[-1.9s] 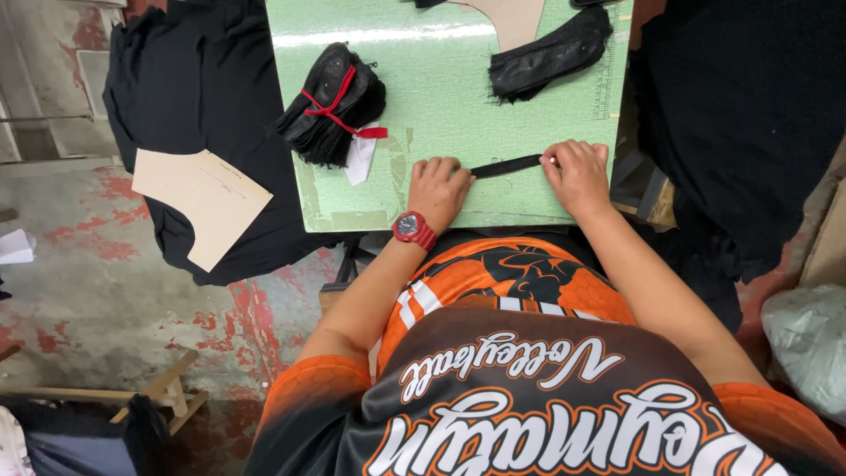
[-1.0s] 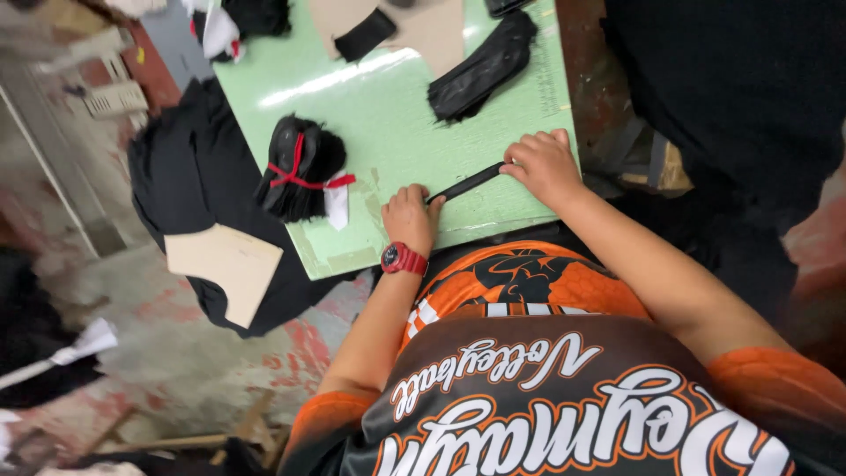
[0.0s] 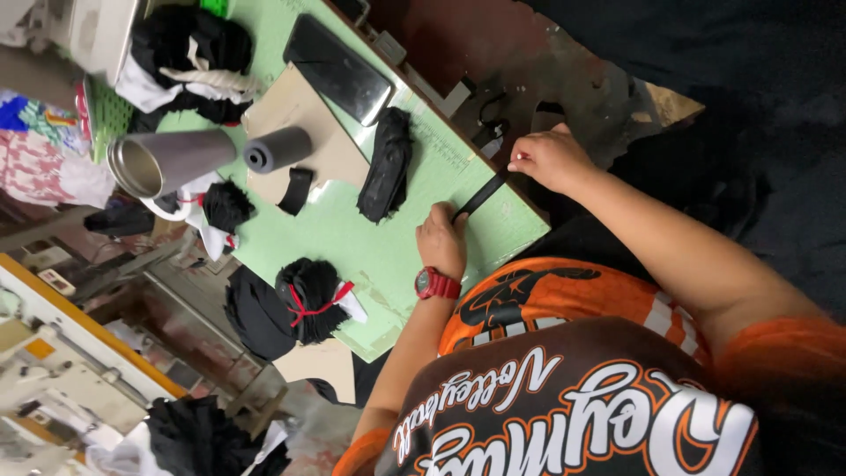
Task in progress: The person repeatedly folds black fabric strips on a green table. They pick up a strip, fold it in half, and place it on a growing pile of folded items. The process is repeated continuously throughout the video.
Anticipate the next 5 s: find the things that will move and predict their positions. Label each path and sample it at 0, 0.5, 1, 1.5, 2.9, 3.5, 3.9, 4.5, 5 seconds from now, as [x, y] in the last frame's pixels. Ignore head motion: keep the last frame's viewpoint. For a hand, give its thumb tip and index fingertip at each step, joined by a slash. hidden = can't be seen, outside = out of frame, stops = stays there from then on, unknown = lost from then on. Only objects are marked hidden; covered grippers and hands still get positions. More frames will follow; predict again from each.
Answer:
black fabric strip: [482, 194] [477, 196] [471, 203] [442, 240] [428, 224] stops
small white chalk: [525, 157] [511, 158] [500, 181] [459, 233] [432, 216] [398, 257] [385, 270] [407, 252] [425, 232]
left hand: [470, 215]/[450, 213] [463, 212]/[453, 215] [450, 235]/[437, 232] [406, 285]/[401, 286] [452, 281]/[429, 252] [416, 304]/[397, 280] stops
right hand: [510, 168]/[518, 160] [501, 170]/[505, 161] [497, 180]/[504, 179] [453, 247]/[456, 236] [420, 224]/[432, 217] [390, 266]/[391, 262] [383, 278]/[390, 270] [399, 261]/[404, 257] [417, 242]/[421, 237]

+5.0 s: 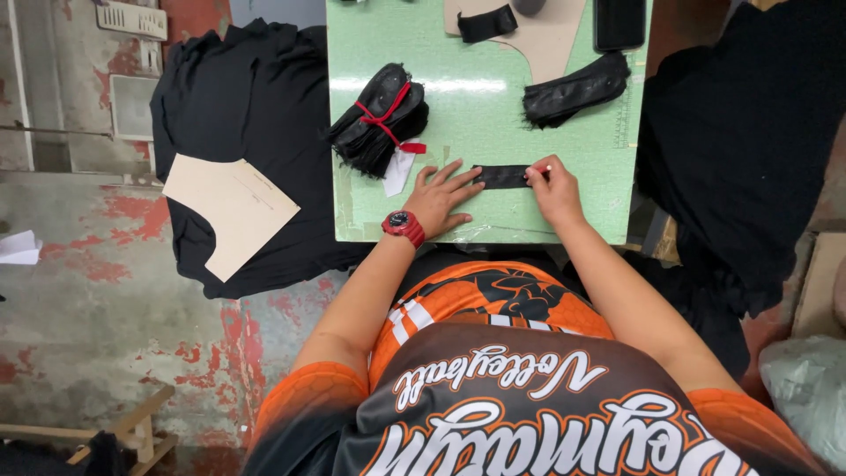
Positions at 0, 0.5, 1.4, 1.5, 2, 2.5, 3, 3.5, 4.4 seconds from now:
black fabric strip: [510, 176] [512, 175] [569, 93] [573, 92] stops
short black fabric strip: [486, 24] [486, 24] [486, 24] [488, 21] [507, 93] [519, 183] [512, 197] [519, 196] outside
small white chalk: [547, 168] [555, 156] [615, 78] [620, 71] [566, 88] [561, 157] [557, 205] [564, 193] [689, 178]
left hand: [468, 219]/[484, 185] [474, 217]/[485, 185] [527, 73]/[518, 58] [522, 51]/[499, 27] [500, 103]/[510, 92] [501, 185]/[496, 187] [482, 204]/[476, 200] [490, 191]/[481, 191] outside
right hand: [530, 170]/[534, 170] [536, 153]/[544, 163] [604, 87]/[612, 75] [605, 81]/[614, 65] [547, 109]/[547, 64] [539, 187]/[542, 185] [540, 206]/[548, 201] [549, 194]/[559, 191] [675, 175]/[669, 175]

